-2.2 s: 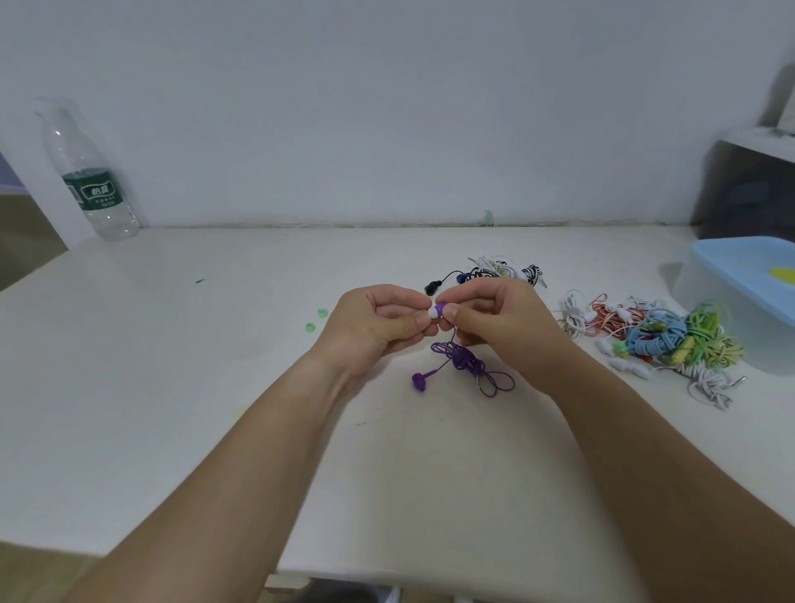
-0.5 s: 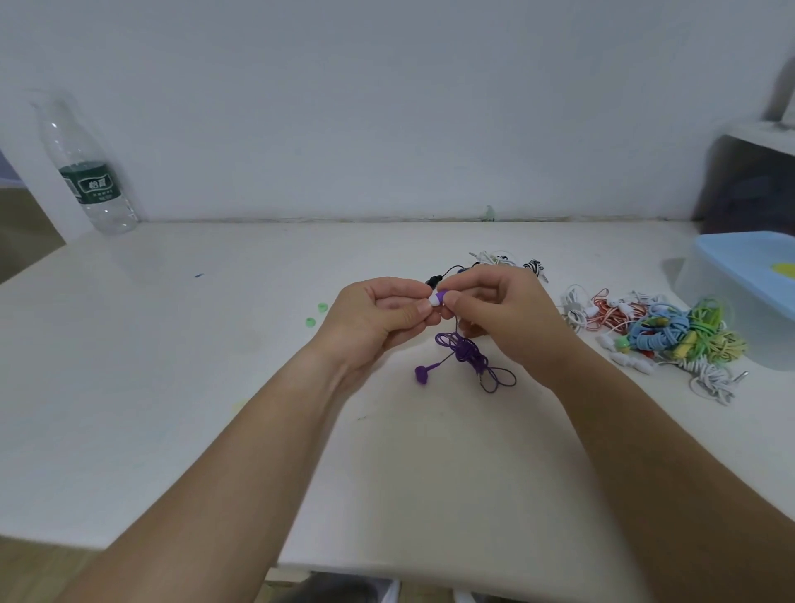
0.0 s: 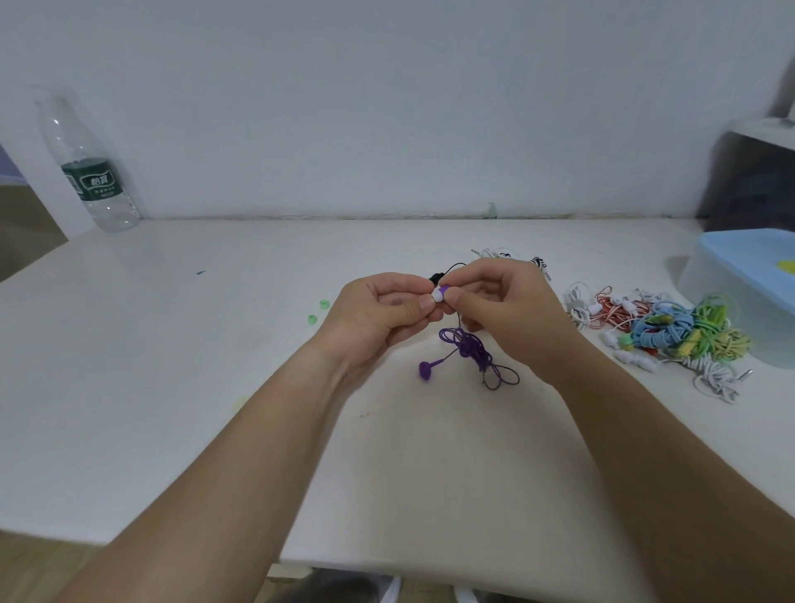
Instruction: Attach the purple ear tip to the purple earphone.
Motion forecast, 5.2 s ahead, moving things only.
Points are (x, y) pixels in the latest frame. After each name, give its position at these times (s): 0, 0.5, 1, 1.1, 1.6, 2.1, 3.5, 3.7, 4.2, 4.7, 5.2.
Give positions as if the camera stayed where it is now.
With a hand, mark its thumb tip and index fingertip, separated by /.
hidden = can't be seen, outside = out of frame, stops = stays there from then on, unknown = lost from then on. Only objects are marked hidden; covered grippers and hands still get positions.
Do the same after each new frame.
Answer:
purple earphone: (470, 346) (470, 346) (471, 346) (469, 348) (468, 346) (465, 349) (427, 353) (428, 352) (456, 345) stops
left hand: (435, 304)/(434, 291) (434, 304)/(434, 291) (432, 304)/(433, 291) (433, 299)/(434, 288) (435, 294)/(438, 286) (438, 295)/(440, 287) (349, 329)/(351, 322) (334, 324)/(348, 320) (399, 289)/(395, 264) (430, 308)/(439, 278) (434, 307)/(442, 280)
right hand: (448, 293)/(442, 288) (451, 293)/(441, 288) (449, 294)/(445, 287) (451, 291)/(444, 286) (451, 290)/(446, 286) (455, 295)/(448, 287) (421, 355)/(408, 350) (419, 354)/(402, 345) (450, 309)/(450, 293) (462, 308)/(457, 291) (457, 307)/(451, 291)

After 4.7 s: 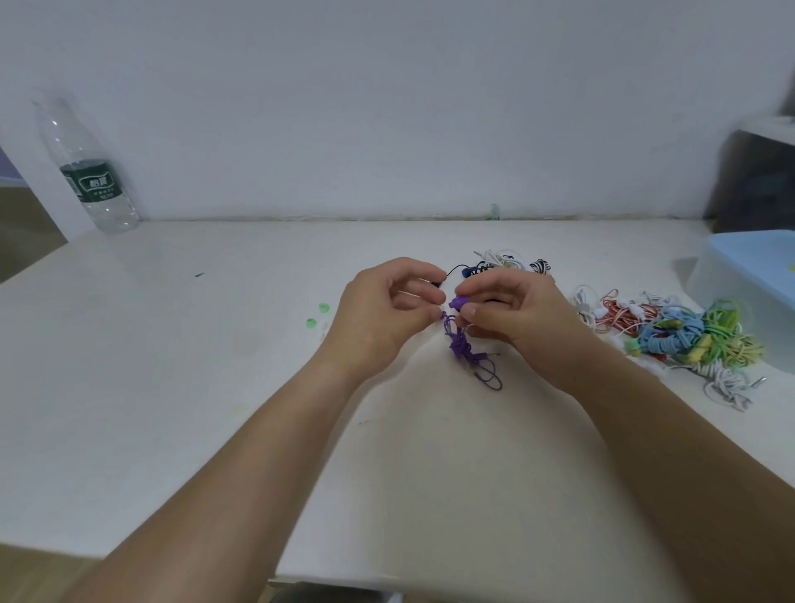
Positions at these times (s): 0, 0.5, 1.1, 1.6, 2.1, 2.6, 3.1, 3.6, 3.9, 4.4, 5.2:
left hand: (432, 312)/(441, 281) (436, 311)/(444, 283) (427, 315)/(444, 289) (438, 312)/(444, 289) (441, 314)/(438, 293) (441, 318)/(442, 295) (437, 315)/(439, 302) (439, 310)/(439, 299) (434, 310)/(439, 298) (440, 306)/(446, 291) (437, 307)/(437, 293)

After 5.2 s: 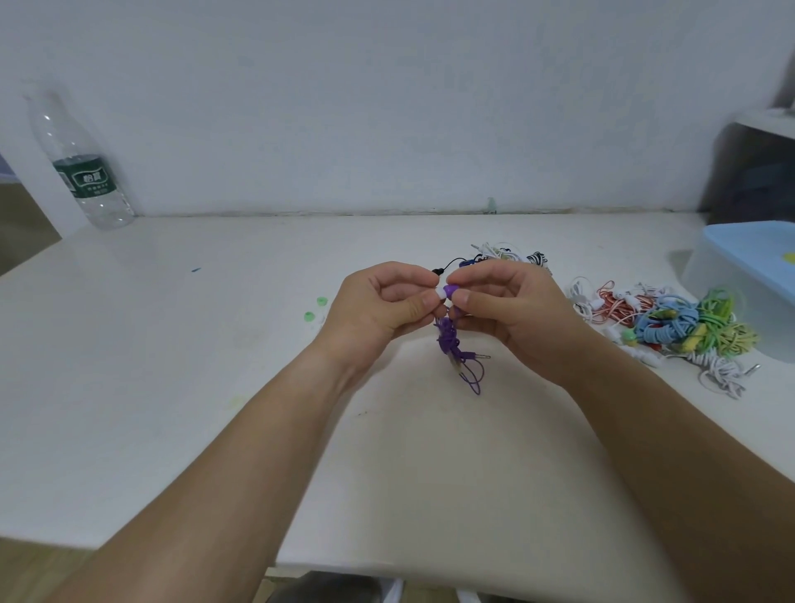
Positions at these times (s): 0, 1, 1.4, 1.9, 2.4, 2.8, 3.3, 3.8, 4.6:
purple earphone: (450, 338) (445, 337) (444, 334) (444, 336) (460, 345) (462, 351) (460, 344) (459, 344) (458, 352)
white ear tip: (448, 303) (442, 303) (443, 298) (444, 301) (449, 323) (451, 331) stops
left hand: (435, 298)/(435, 284) (430, 293)/(433, 284) (427, 292)/(434, 279) (424, 290)/(432, 281) (435, 307)/(443, 292) (437, 314)/(443, 300) (439, 302)/(447, 292) (439, 304)/(446, 294) (440, 310)/(447, 299)

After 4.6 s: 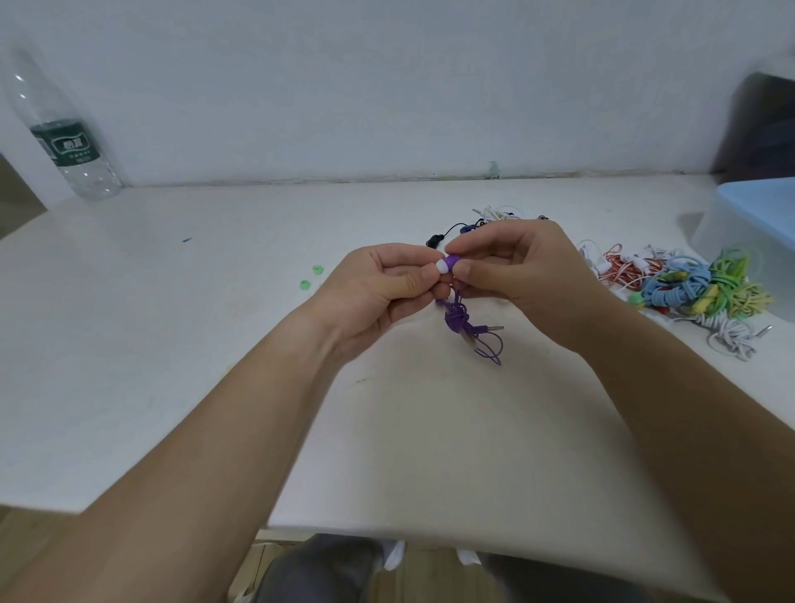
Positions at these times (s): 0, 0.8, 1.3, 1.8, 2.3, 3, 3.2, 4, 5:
left hand: (440, 273)/(448, 262) (430, 257)/(446, 252) (433, 259)/(446, 253) (438, 279)/(451, 270) (443, 281)/(454, 272) (438, 267)/(445, 259) (435, 256)/(447, 249) (442, 264)/(441, 257) (444, 294)/(461, 288)
right hand: (457, 268)/(451, 252) (455, 265)/(454, 251) (455, 260)/(456, 248) (461, 274)/(454, 256) (459, 274)/(452, 256) (452, 265)/(452, 248) (456, 260)/(454, 243) (455, 268)/(456, 253) (502, 284)/(498, 280)

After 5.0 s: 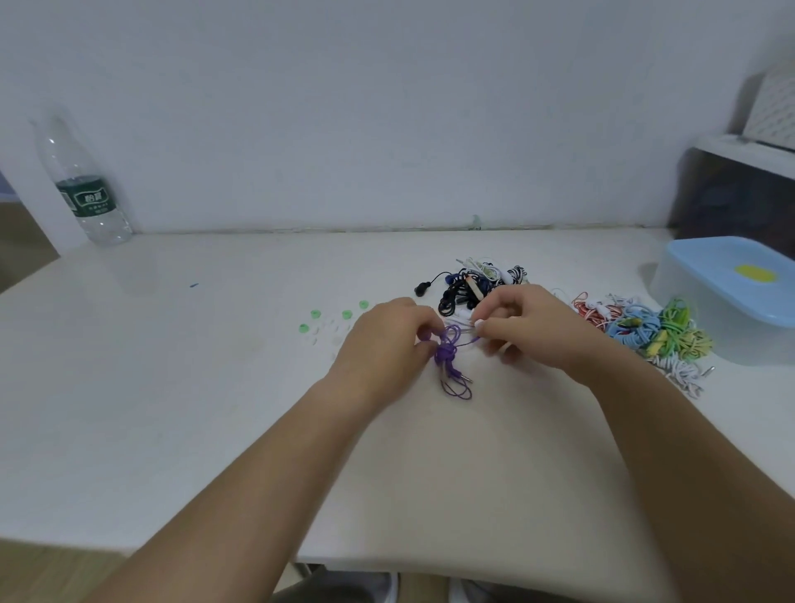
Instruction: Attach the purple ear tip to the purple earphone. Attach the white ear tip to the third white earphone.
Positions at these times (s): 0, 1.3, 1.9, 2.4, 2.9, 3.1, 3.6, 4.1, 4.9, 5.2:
purple earphone: (447, 354) (469, 303) stops
white earphone: (556, 310) (556, 310) (583, 320) (567, 260) (506, 270) (454, 299) (427, 361) (435, 362) (404, 366) (406, 362)
left hand: (430, 338)/(445, 332) (429, 280)/(449, 280) (558, 325)/(555, 312) (546, 249)/(545, 243) (462, 259)/(473, 259) (415, 288)/(424, 289) (390, 360)/(396, 365) (449, 363)/(438, 357) (306, 312)/(320, 308) (311, 341)/(310, 337)
right hand: (480, 329)/(477, 326) (516, 262)/(502, 269) (609, 322)/(596, 317) (569, 289)/(571, 244) (519, 304)/(505, 296) (484, 342)/(468, 329) (460, 345)/(453, 336) (438, 351)/(432, 347) (404, 309)/(401, 303) (389, 307)/(391, 301)

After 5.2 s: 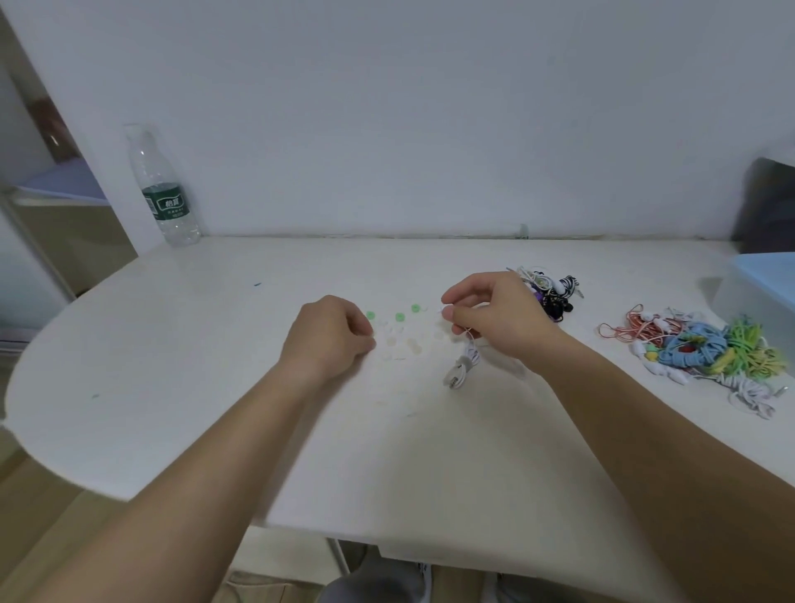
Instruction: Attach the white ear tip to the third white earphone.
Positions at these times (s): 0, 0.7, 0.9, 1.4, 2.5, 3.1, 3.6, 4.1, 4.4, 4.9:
white earphone: (463, 364) (466, 362) (466, 361) (467, 361) (472, 361) (472, 362) (474, 361) (483, 361) (485, 371) (491, 380)
left hand: (368, 340)/(368, 337) (462, 296)/(460, 286) (454, 302)/(460, 291) (459, 303)/(462, 291) (463, 305)/(466, 292) (464, 311)/(467, 298) (463, 301)/(471, 297) (472, 337)/(488, 327) (485, 382)/(494, 374) (499, 396)/(504, 392)
right hand: (446, 311)/(448, 306) (478, 303)/(476, 292) (477, 301)/(477, 292) (479, 300)/(478, 289) (479, 304)/(476, 292) (478, 309)/(473, 299) (478, 308)/(474, 298) (533, 332)/(517, 338) (532, 379)/(508, 372) (512, 312)/(501, 323)

